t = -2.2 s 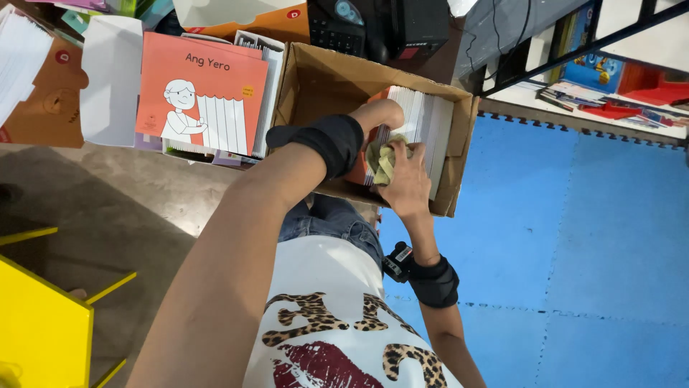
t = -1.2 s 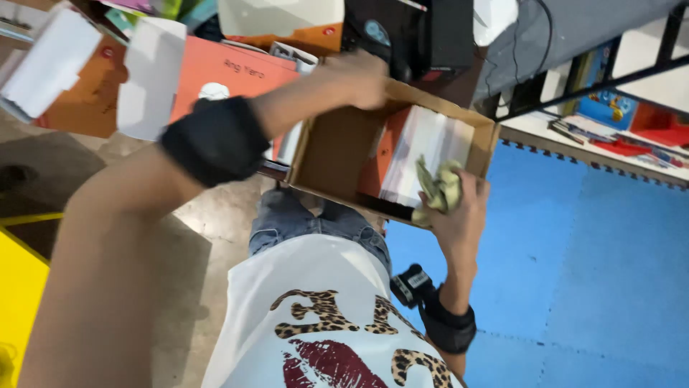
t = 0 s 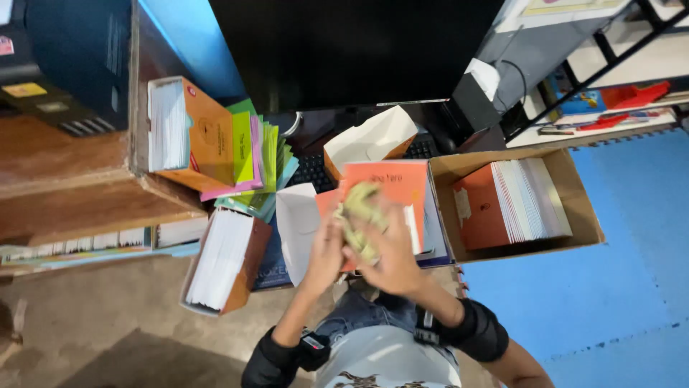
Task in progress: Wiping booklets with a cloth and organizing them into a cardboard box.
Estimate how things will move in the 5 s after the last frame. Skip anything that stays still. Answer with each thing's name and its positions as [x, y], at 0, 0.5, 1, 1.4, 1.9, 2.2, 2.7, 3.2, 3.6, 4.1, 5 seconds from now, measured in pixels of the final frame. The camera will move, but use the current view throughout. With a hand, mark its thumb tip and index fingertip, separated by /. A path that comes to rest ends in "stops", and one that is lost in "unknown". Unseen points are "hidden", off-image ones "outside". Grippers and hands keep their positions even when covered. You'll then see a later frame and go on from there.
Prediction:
yellow-green cloth: [363, 219] [352, 221] [356, 216] [427, 197] [422, 214] [430, 237] [494, 255] [394, 228] [444, 206] [459, 230] [667, 181]
orange Ang Yero booklet: [383, 210] [376, 214] [371, 216] [379, 228] [393, 224] [416, 208] [390, 245] [411, 235] [388, 240] [446, 224] [611, 175]
left hand: [347, 226]/[347, 203] [324, 229]/[341, 209] [317, 234]/[324, 208] [343, 248]/[349, 218] [359, 249]/[360, 220] [393, 268]/[403, 232] [333, 255]/[302, 196] [362, 285]/[365, 241] [348, 284]/[352, 244] [398, 272]/[402, 224] [536, 163]/[576, 140]
right hand: [355, 244]/[361, 207] [340, 251]/[337, 219] [344, 233]/[351, 208] [409, 204]/[422, 186] [416, 215]/[430, 192] [418, 242]/[438, 196] [456, 252]/[485, 211] [364, 252]/[384, 220] [422, 212]/[437, 200] [442, 248]/[446, 233] [631, 197]/[631, 168]

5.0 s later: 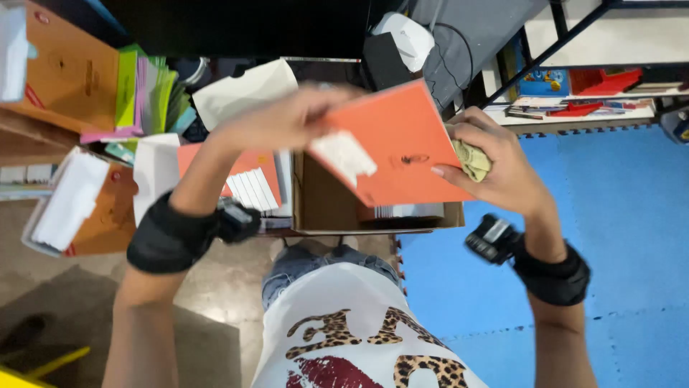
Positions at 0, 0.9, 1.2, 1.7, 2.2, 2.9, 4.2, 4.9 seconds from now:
yellow-green cloth: [470, 158] [373, 198] [376, 196] [367, 198] [370, 197] [413, 192] [164, 178] [227, 179]
orange Ang Yero booklet: [390, 145] [357, 173] [356, 173] [349, 178] [353, 177] stops
orange Ang Yero booklet: [235, 178] [235, 178] [235, 178] [235, 178] [235, 178] [235, 178] [251, 161] [193, 164]
left hand: [329, 127]/[365, 102] [354, 168]/[353, 177] [357, 159]/[342, 163] [358, 156]/[347, 157] [360, 162]/[350, 162] [292, 154]/[268, 155] [206, 208]/[201, 163] [143, 199]/[156, 149]
right hand: [436, 174]/[439, 141] [366, 209]/[367, 181] [370, 210]/[371, 184] [374, 211]/[366, 184] [372, 208]/[368, 181] [398, 205]/[407, 176] [156, 207]/[137, 180] [216, 201]/[207, 172]

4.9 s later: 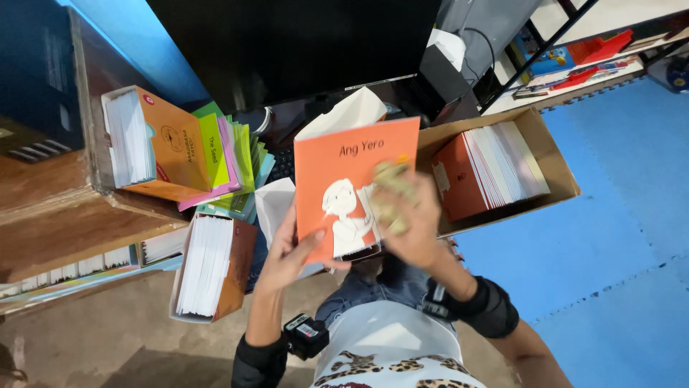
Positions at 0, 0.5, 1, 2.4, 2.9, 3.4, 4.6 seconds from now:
yellow-green cloth: [392, 194] [361, 208] [456, 180] [512, 202] [506, 189] [535, 182] [489, 184]
orange Ang Yero booklet: [355, 190] [351, 183] [399, 187] [484, 203] [461, 214] [512, 137] [441, 183]
left hand: [323, 234]/[315, 187] [323, 235]/[313, 189] [355, 260]/[399, 232] [428, 271]/[457, 222] [429, 250]/[443, 207] [479, 193]/[475, 140] [448, 163]/[439, 175]
right hand: [380, 218]/[377, 192] [350, 234]/[349, 209] [439, 186]/[435, 152] [493, 198]/[509, 190] [489, 192]/[501, 179] [519, 196]/[539, 168] [487, 201]/[483, 172]

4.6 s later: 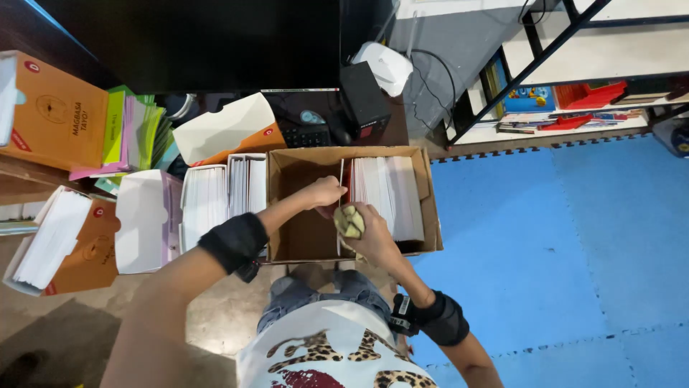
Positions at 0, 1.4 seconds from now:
yellow-green cloth: [349, 221] [333, 222]
left hand: [347, 186]/[339, 196] [348, 173]/[337, 181]

